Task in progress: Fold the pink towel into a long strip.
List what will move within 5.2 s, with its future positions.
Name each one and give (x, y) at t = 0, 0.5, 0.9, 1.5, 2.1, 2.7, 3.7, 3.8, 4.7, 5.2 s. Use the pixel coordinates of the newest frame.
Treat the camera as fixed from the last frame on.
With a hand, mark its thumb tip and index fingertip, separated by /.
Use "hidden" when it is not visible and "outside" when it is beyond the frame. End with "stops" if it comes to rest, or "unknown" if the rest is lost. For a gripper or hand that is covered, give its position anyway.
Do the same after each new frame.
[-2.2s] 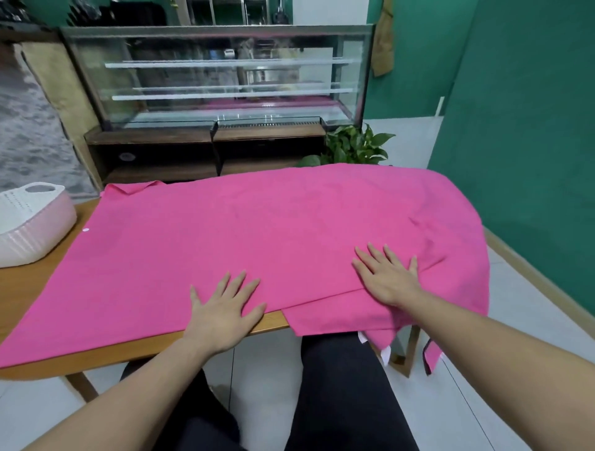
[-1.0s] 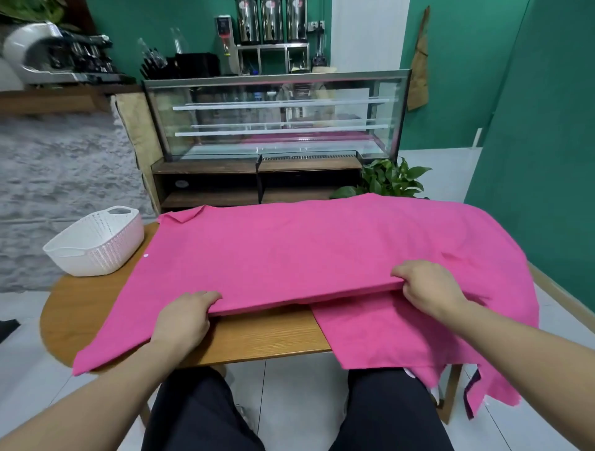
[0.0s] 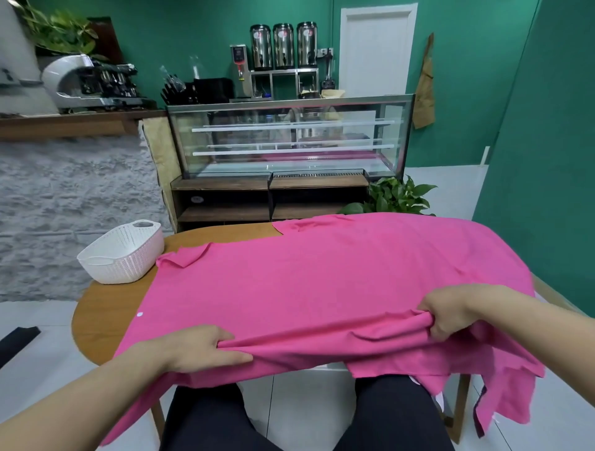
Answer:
pink towel: (299, 298) (306, 305) (298, 282) (283, 282) (281, 280) (279, 282) (271, 267) (268, 269) (255, 271) (256, 274)
left hand: (250, 354)/(219, 357) (239, 296)/(229, 309) (237, 236)/(237, 240) (243, 237)/(242, 239) (246, 235)/(244, 239) (237, 245)/(236, 245) (173, 276)/(177, 266) (174, 274)/(177, 264) (169, 270)/(173, 264) (167, 271)/(171, 265)
right hand: (435, 339)/(436, 332) (405, 285)/(417, 287) (353, 238)/(357, 234) (325, 229)/(328, 228) (304, 231)/(307, 230) (304, 233)/(300, 227) (221, 243)/(203, 238) (209, 247)/(197, 243) (189, 241)/(192, 246) (190, 244)/(194, 246)

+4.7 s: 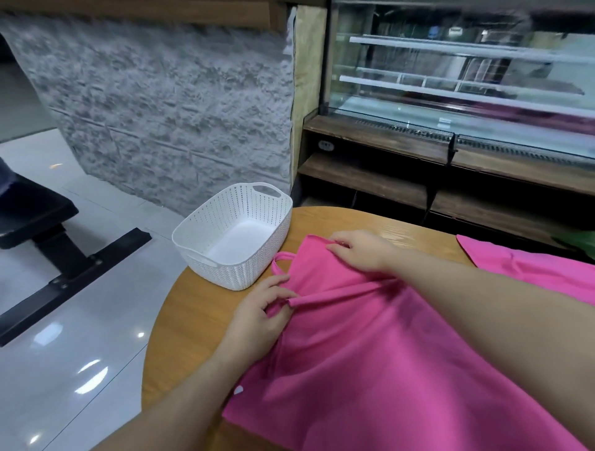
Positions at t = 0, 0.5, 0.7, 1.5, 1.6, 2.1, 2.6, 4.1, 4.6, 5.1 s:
pink towel: (456, 381) (447, 377) (443, 375) (446, 376) (445, 374) (445, 376) (452, 376) (516, 373) stops
left hand: (294, 306)/(303, 300) (288, 299)/(296, 291) (287, 281)/(288, 282) (278, 271)/(289, 268) (288, 283)/(287, 266) (282, 288)/(292, 285) (283, 295)/(292, 286) (358, 357)/(349, 327) (447, 423)/(423, 365) (525, 404)/(517, 370)
right hand: (328, 244)/(329, 253) (324, 245)/(328, 247) (320, 243)/(325, 244) (312, 242)/(324, 251) (311, 242)/(324, 252) (320, 253)/(333, 252) (332, 252)/(337, 239) (377, 379)/(379, 336) (527, 424)/(484, 391) outside

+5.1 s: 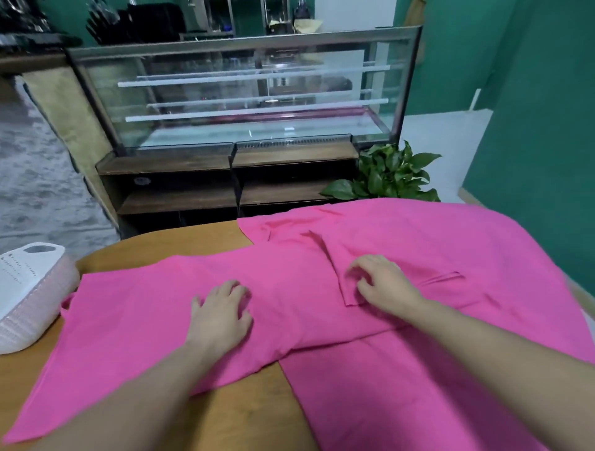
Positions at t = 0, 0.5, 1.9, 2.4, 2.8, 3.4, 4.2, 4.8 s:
pink towel: (274, 296) (274, 296) (254, 257) (256, 248) (341, 297) (287, 268) (267, 297) (267, 297)
left hand: (248, 309)/(249, 291) (329, 276)/(346, 257) (366, 217)/(378, 207) (382, 193)/(392, 193) (387, 198)/(399, 199) (388, 247)/(384, 234) (339, 292)/(332, 275) (327, 317)/(317, 292)
right hand: (366, 284)/(349, 276) (425, 284)/(382, 258) (408, 214)/(398, 211) (404, 206)/(402, 206) (406, 192)/(405, 219) (407, 228)/(410, 238) (345, 296)/(337, 274) (387, 290)/(383, 269)

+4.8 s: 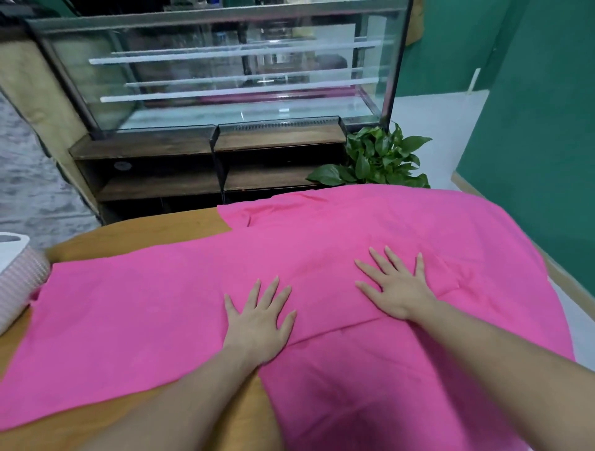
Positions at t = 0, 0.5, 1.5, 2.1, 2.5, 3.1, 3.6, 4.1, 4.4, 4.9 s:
pink towel: (237, 290) (237, 290) (237, 290) (237, 290) (237, 290) (237, 290) (239, 289) (238, 300) (243, 331) (240, 321)
left hand: (295, 310)/(289, 284) (241, 323)/(235, 295) (110, 348)/(110, 328) (78, 376)/(76, 344) (110, 375)/(127, 346) (197, 384)/(205, 335) (231, 356)/(244, 323) (210, 376)/(232, 343) outside/(220, 410) (159, 396)/(178, 369)
right hand: (359, 280)/(357, 258) (253, 311)/(247, 284) (243, 316)/(242, 291) (242, 317)/(242, 292) (242, 317)/(244, 293) (214, 367)/(204, 322) (312, 329)/(282, 297) (330, 324)/(309, 289) (334, 375)/(297, 336) (337, 370)/(315, 340)

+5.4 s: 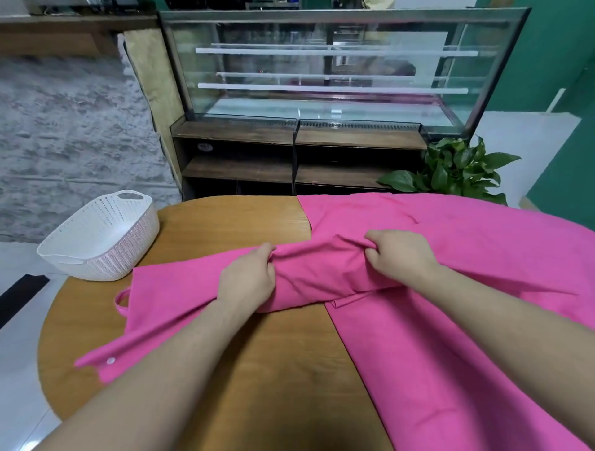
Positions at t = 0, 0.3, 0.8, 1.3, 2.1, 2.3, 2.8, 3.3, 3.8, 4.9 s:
pink towel: (321, 272) (317, 267) (315, 268) (309, 267) (304, 251) (299, 251) (283, 278) (285, 277) (295, 273) (310, 262)
left hand: (267, 259)/(273, 245) (266, 249)/(267, 249) (272, 240)/(270, 241) (227, 260)/(220, 260) (171, 272)/(176, 266) (160, 279)/(145, 264) (137, 284)/(135, 278) (132, 292)/(140, 282) (130, 298)/(142, 297) (224, 293)/(244, 264)
right hand: (369, 246)/(371, 244) (358, 233)/(358, 233) (315, 238)/(324, 240) (318, 240)/(326, 239) (197, 264)/(198, 264) (199, 249)/(199, 254) (211, 259)/(220, 255) (223, 246)/(236, 245) (253, 240)/(249, 238) (279, 294)/(252, 266)

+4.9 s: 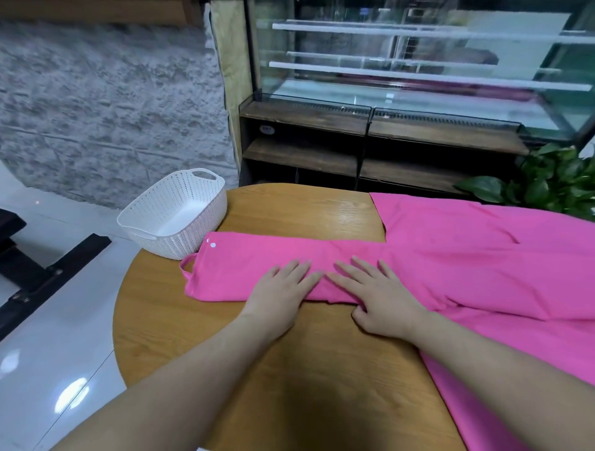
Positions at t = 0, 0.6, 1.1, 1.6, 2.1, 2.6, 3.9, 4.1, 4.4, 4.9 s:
pink towel: (400, 272) (400, 272) (418, 288) (404, 273) (431, 262) (420, 254) (397, 287) stops
left hand: (296, 293)/(320, 265) (308, 307)/(314, 273) (416, 279)/(420, 266) (501, 269)/(500, 251) (583, 265)/(570, 264) (587, 240)/(567, 244) (461, 283)/(457, 269) (452, 281)/(449, 265) (472, 310)/(448, 273) (436, 290)/(415, 269)
right hand: (356, 305)/(329, 268) (408, 316)/(367, 284) (521, 280)/(491, 256) (572, 271)/(566, 256) outside outside (558, 326)/(514, 288) (574, 306)/(529, 272) (591, 318)/(534, 282) (522, 306)/(501, 278)

